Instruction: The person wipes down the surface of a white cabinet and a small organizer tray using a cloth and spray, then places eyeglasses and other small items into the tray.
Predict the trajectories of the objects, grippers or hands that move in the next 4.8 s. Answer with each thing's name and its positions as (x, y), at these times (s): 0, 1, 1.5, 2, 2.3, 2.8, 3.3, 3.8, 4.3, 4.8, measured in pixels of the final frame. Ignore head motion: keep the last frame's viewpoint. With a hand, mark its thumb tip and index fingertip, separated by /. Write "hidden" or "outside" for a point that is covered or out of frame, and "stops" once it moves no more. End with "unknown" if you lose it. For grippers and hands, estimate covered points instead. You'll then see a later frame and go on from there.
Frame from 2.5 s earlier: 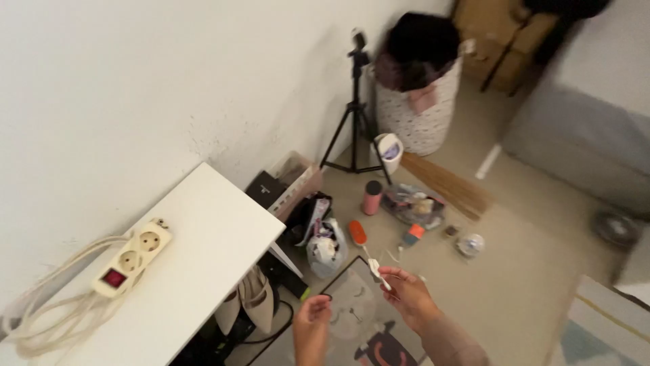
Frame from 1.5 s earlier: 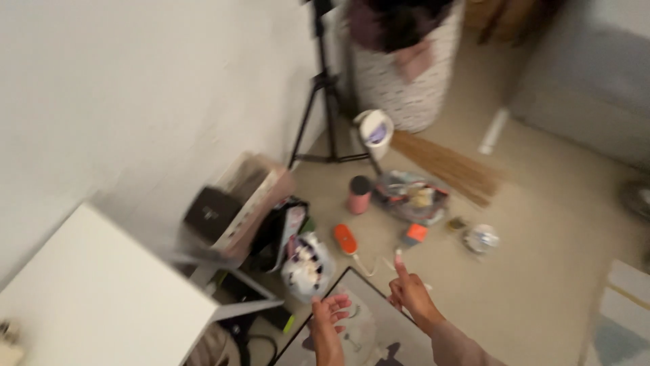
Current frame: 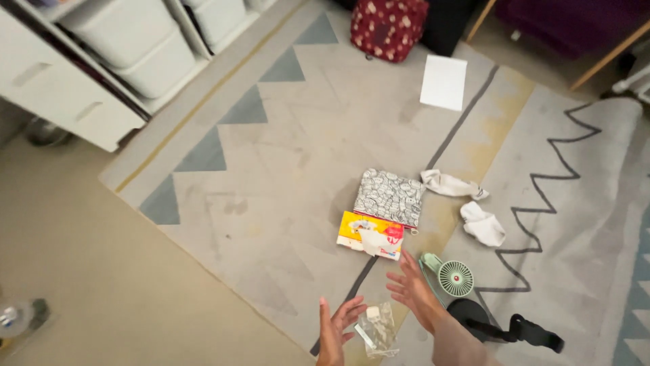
white cleaning wipe: hidden (391, 258) (458, 226) hidden hidden hidden hidden hidden hidden hidden
yellow pack of wipes: (371, 235) (359, 264) (335, 242) hidden hidden hidden hidden hidden hidden hidden
left hand: (322, 301)/(360, 297) (374, 279)/(346, 239) (377, 206)/(408, 226) unknown
right hand: (404, 261)/(404, 253) (407, 247)/(404, 248) (559, 201)/(567, 206) unknown

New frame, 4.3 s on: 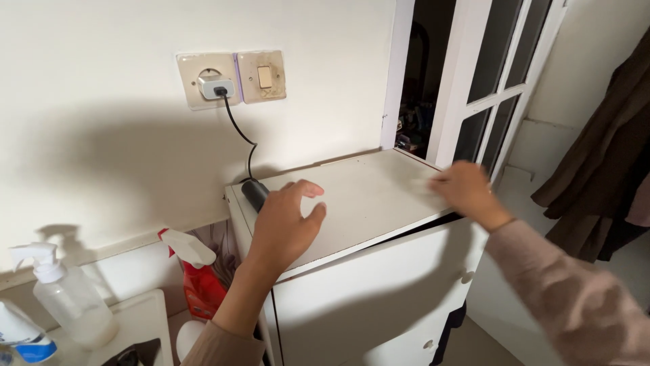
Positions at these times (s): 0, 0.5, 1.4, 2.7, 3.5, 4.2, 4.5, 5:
white cleaning wipe: (424, 183) (418, 183) (356, 197) (371, 167) (391, 163) (382, 168) (317, 217) (306, 227)
left hand: (325, 209)/(322, 197) (321, 202)/(322, 188) (301, 197)/(310, 179) (297, 204)/(307, 186) (290, 198)/(299, 179) (280, 192)/(291, 173) stops
right hand: (427, 184)/(430, 182) (426, 176)/(437, 181) (360, 190)/(357, 189) (381, 167)/(376, 169) (399, 162)/(401, 160) (389, 170)/(388, 172) (336, 217)/(321, 212) (329, 230)/(314, 225)

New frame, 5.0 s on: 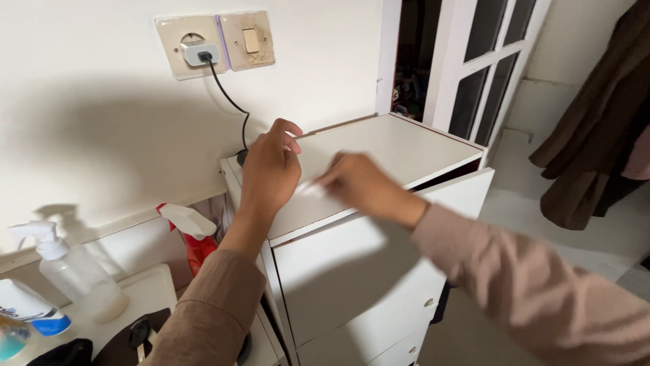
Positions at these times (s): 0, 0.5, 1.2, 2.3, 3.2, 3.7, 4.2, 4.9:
white cleaning wipe: (310, 189) (397, 157) (392, 163) (373, 118) (401, 116) (460, 132) (502, 118) (397, 123)
left hand: (282, 155)/(295, 136) (292, 152)/(304, 134) (300, 122)/(309, 111) (364, 94)/(366, 84) (383, 116)/(386, 113) (382, 115)/(384, 113) (381, 118)/(385, 114) (381, 123)/(389, 117)
right hand: (333, 192)/(318, 187) (409, 158)/(402, 160) (409, 167)/(397, 164) (381, 120)/(373, 120) (416, 117)/(403, 115) (474, 133)/(460, 131) (508, 121)/(498, 118) (404, 120)/(394, 119)

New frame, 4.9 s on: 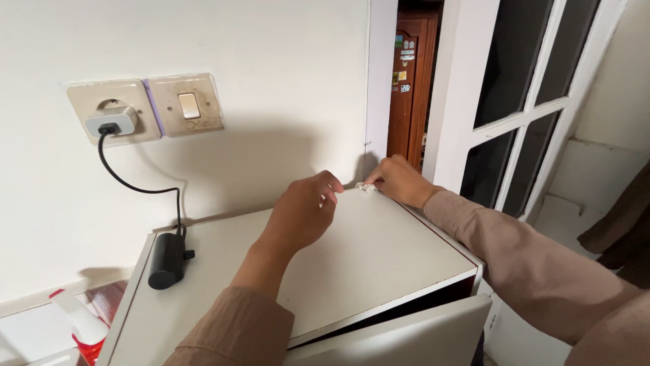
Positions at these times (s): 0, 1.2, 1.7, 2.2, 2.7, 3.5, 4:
white cleaning wipe: (366, 187) (357, 255) (230, 316) (393, 273) (402, 298) (363, 288) (498, 249)
white cabinet door: (401, 341) (401, 341) (401, 341) (401, 341) outside outside outside
left hand: (325, 201)/(336, 193) (259, 163)/(273, 160) (195, 230)/(210, 221) (301, 317)/(316, 307) (210, 289)/(240, 269) (230, 285)/(248, 261) (312, 346)/(312, 258)
right hand: (374, 184)/(363, 182) (381, 264)/(357, 256) (266, 324)/(227, 317) (418, 287)/(392, 272) (432, 318)/(408, 304) (393, 304)/(365, 292) (528, 267)/(503, 245)

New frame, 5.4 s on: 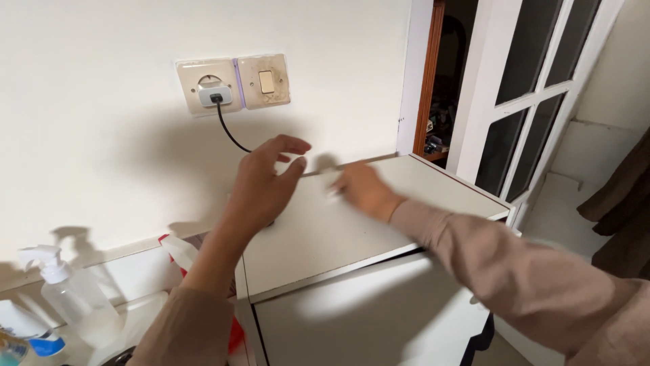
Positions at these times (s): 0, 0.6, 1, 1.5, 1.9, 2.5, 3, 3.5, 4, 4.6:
white cleaning wipe: (331, 186) (313, 183) (387, 179) (324, 201) (405, 157) (451, 195) (375, 218) (263, 242) (240, 235) (308, 246)
left hand: (301, 158)/(304, 147) (301, 152)/(307, 140) (324, 155)/(330, 146) (314, 168)/(318, 160) (343, 191)/(346, 185) (307, 193)/(308, 192) (218, 229)/(232, 219) (169, 283)/(189, 264) (159, 279)/(178, 261) (157, 267)/(174, 254)
right hand: (344, 190)/(333, 191) (330, 187)/(312, 187) (412, 189)/(391, 183) (343, 200)/(325, 201) (420, 162)/(408, 160) (467, 207)/(447, 198) (395, 233)/(375, 220) (292, 246)/(268, 243) (266, 244)/(249, 239) (323, 263)/(309, 250)

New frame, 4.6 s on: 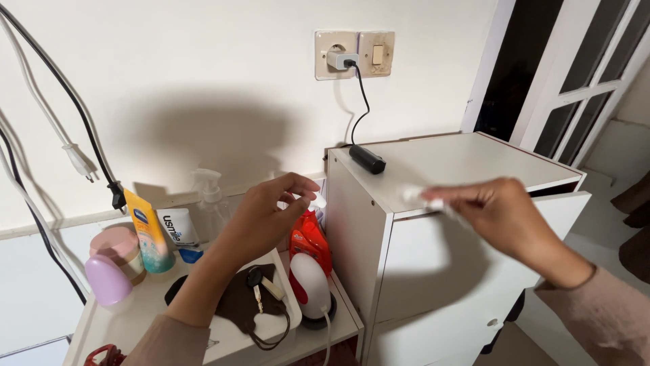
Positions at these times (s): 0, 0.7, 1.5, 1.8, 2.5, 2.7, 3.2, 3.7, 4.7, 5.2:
white cleaning wipe: (425, 198) (351, 183) (492, 170) (385, 202) (424, 193) (348, 221) (294, 334) (207, 360) outside hidden
red spray bottle with white trigger head: (309, 237) (309, 237) (309, 237) (309, 237) (309, 237) (309, 237) (309, 237) (297, 234) (177, 324) outside
left hand: (306, 200)/(313, 193) (300, 202)/(305, 196) (321, 213)/(326, 202) (334, 217)/(335, 207) (271, 226)/(269, 210) (266, 229)/(266, 213) (286, 283)/(308, 287) (213, 328)/(217, 323) (183, 352)/(119, 307) outside
right hand: (439, 213)/(425, 202) (372, 183)/(357, 183) (502, 182)/(502, 184) (415, 207)/(391, 204) (436, 201)/(420, 191) (375, 227)/(356, 218) (292, 311)/(282, 304) (286, 204)/(299, 176) (178, 253)/(168, 229) outside

